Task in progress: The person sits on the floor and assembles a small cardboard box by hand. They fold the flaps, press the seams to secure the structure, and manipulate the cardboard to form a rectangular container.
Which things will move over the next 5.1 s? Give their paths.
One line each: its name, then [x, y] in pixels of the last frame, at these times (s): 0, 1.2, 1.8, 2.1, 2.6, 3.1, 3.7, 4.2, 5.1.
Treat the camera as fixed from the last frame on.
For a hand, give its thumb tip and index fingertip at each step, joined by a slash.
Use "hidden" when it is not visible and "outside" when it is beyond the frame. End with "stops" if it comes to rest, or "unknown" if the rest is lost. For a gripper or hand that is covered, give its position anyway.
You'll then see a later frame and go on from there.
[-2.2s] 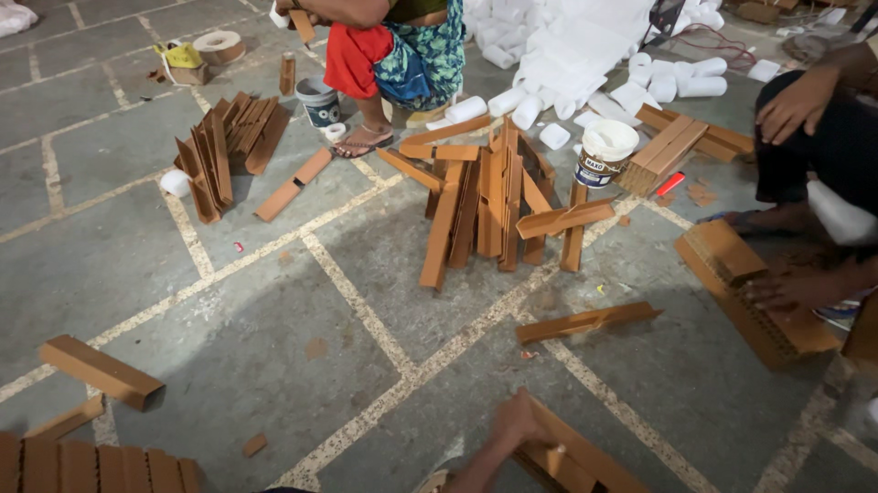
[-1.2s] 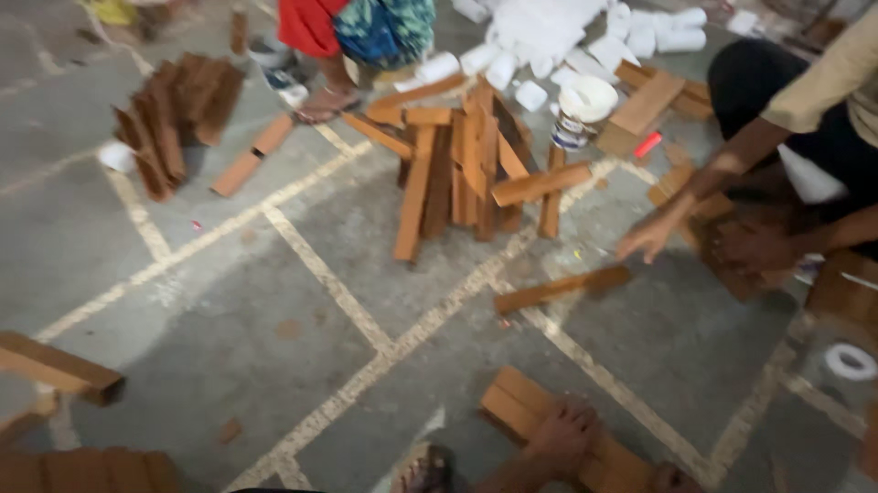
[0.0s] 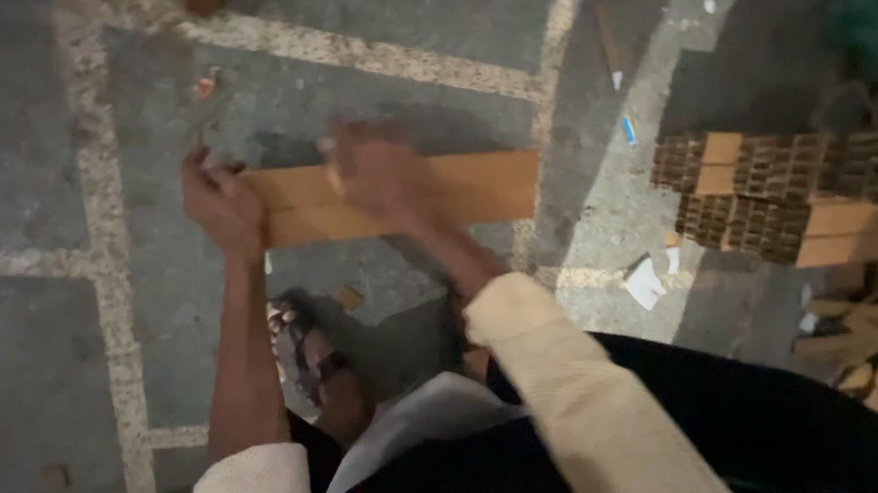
notched brown cardboard box assembly: [384, 197] [392, 199] [404, 192] [399, 195] [393, 199] [390, 202] [390, 196] stops
left hand: [212, 165]/[208, 149] [345, 149]/[308, 118] [388, 118]/[378, 87] [226, 135]/[229, 146] [213, 161]/[234, 167] [210, 160]/[229, 166] [204, 155]/[225, 164] [203, 156]/[221, 172] [215, 158]/[222, 173]
right hand: [340, 150]/[343, 130] [502, 129]/[503, 121] [513, 132]/[504, 131] [538, 122]/[519, 138] [549, 126]/[517, 141] [548, 120]/[515, 143] [534, 112]/[512, 134] [506, 186]/[497, 145] [509, 188]/[486, 149]

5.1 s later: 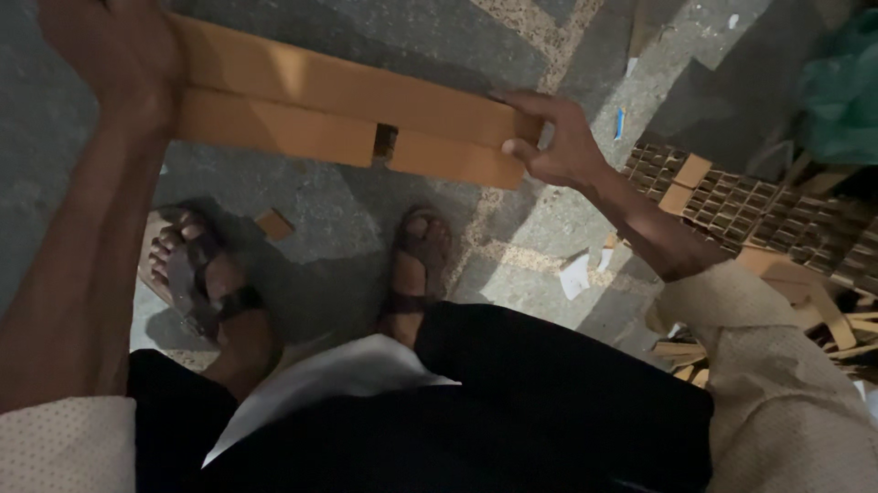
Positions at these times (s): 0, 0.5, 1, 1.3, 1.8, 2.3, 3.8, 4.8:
right hand: [506, 150]/[496, 95] [489, 143]/[482, 96] [409, 128]/[403, 82] [398, 122]/[409, 77] [498, 145]/[494, 93] [419, 134]/[418, 76] [538, 145]/[501, 93] [522, 145]/[510, 98]

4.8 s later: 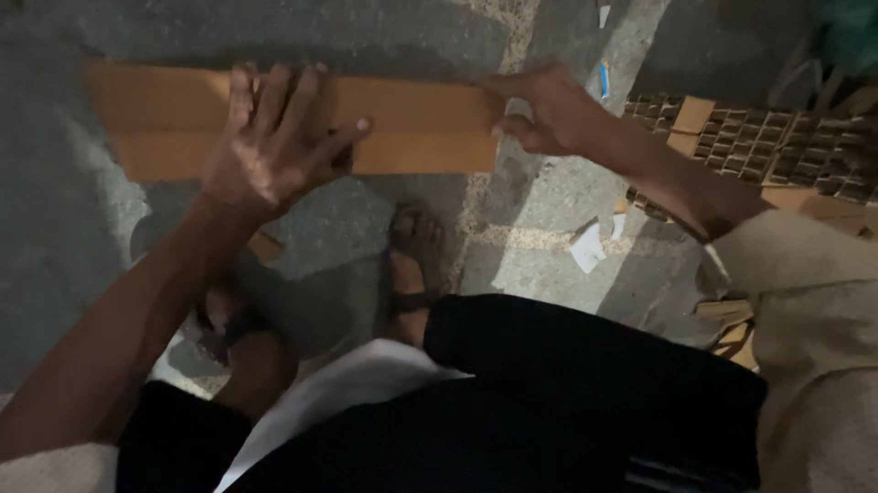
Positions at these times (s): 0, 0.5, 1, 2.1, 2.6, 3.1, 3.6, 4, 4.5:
notched brown cardboard box assembly: [309, 126] [334, 131] [335, 128] [334, 116] [339, 118] [334, 124] [333, 117] [333, 128] [339, 127]
left hand: [348, 157]/[363, 121] [338, 154]/[370, 123] [310, 162]/[310, 105] [186, 166]/[89, 82] [197, 179]/[96, 85] [191, 184]/[102, 72] [196, 179]/[112, 64] [190, 183]/[104, 69] [185, 183]/[103, 63]
right hand: [493, 128]/[471, 82] [474, 123]/[457, 84] [376, 127]/[349, 82] [190, 110]/[184, 60] [151, 109]/[142, 65] [226, 121]/[223, 72] [361, 136]/[353, 81] [430, 143]/[440, 84] [460, 142]/[486, 94]

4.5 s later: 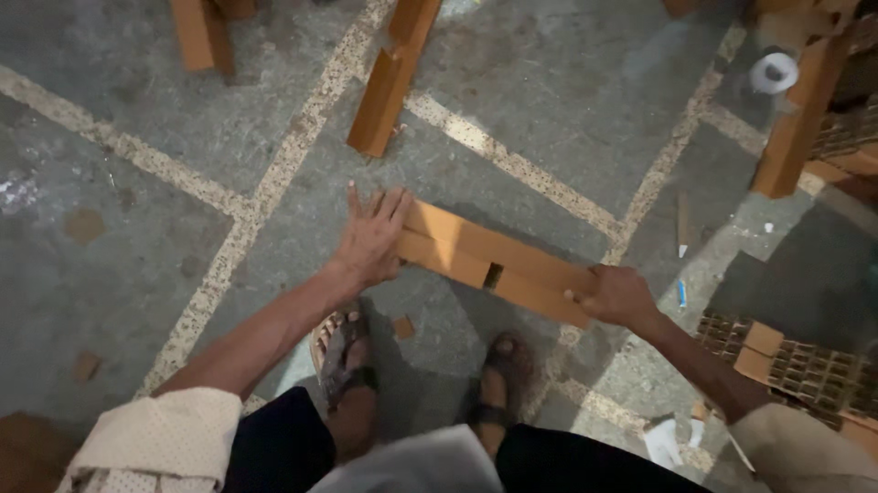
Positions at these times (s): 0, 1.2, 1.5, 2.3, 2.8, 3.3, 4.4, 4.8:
long folded brown cardboard strip: [395, 66] [395, 66] [401, 51] [492, 43] [503, 54] [584, 186] [603, 268] [471, 338]
left hand: [400, 261]/[408, 192] [386, 150]/[344, 132] [383, 152]/[344, 128] [446, 171]/[462, 172] [452, 190]/[454, 188] [534, 290]/[538, 259] [431, 308]/[424, 274] [347, 328]/[345, 314]
right hand: [569, 295]/[593, 272] [568, 293]/[599, 240] [566, 290]/[599, 236] [567, 294]/[601, 238] [567, 294]/[604, 237] [586, 232]/[583, 204] [826, 282]/[777, 235] [622, 357]/[605, 331]

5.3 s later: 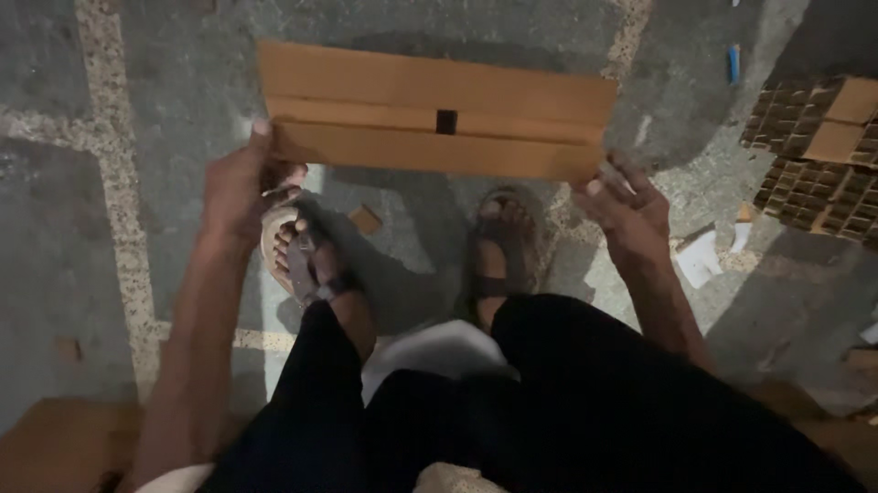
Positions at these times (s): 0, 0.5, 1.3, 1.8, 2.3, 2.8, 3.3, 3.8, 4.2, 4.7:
left hand: [259, 127]/[287, 155] [264, 119]/[283, 150] [286, 154]/[288, 162] [284, 151]/[272, 122] [278, 149]/[274, 129] [385, 171]/[344, 98] [460, 175]/[418, 52] [457, 165]/[418, 61] [437, 135]/[415, 62] [415, 122]/[412, 68]
right hand: [591, 189]/[607, 157] [597, 164]/[618, 140] [588, 157]/[600, 133] [583, 161]/[586, 132] [590, 163]/[592, 140] [589, 168]/[593, 139] [588, 166]/[592, 136] [590, 162]/[626, 122] [462, 80]/[481, 54] [461, 72]/[471, 72]

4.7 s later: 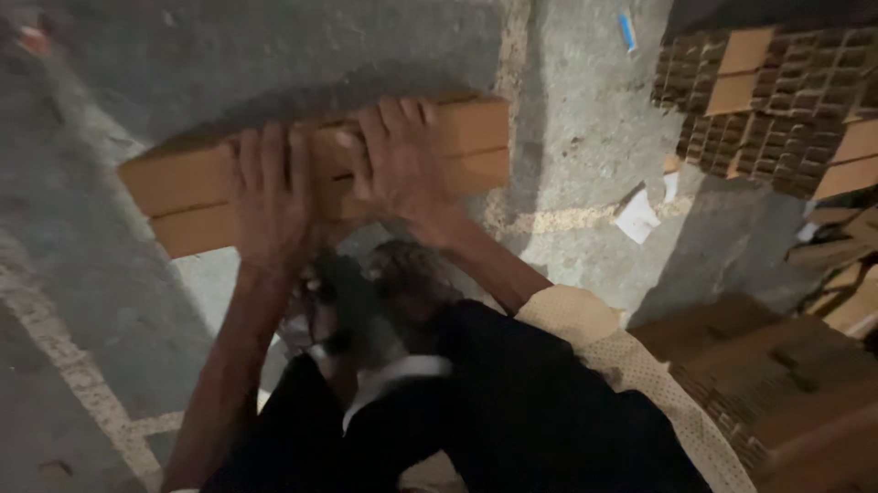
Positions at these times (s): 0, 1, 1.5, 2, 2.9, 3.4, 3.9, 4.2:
notched brown cardboard box assembly: [322, 162] [331, 165] [330, 148] [341, 156] [341, 154] [326, 171] [329, 174] [315, 167]
long folded brown cardboard strip: [333, 201] [341, 203] [339, 189] [353, 197] [352, 197] [336, 211] [336, 211] [325, 209]
left hand: [319, 180]/[296, 134] [368, 215]/[299, 127] [337, 201]/[297, 119] [360, 213]/[300, 127] [359, 203]/[306, 123] [294, 170]/[251, 153] [247, 156]/[222, 150] [120, 142]/[103, 127]
right hand: [345, 134]/[358, 124] [448, 89]/[451, 87] [480, 63]/[478, 68] [537, 53]/[500, 53] [361, 132]/[362, 122] [346, 140]/[356, 130] [349, 138]/[361, 132] [347, 135]/[350, 124]

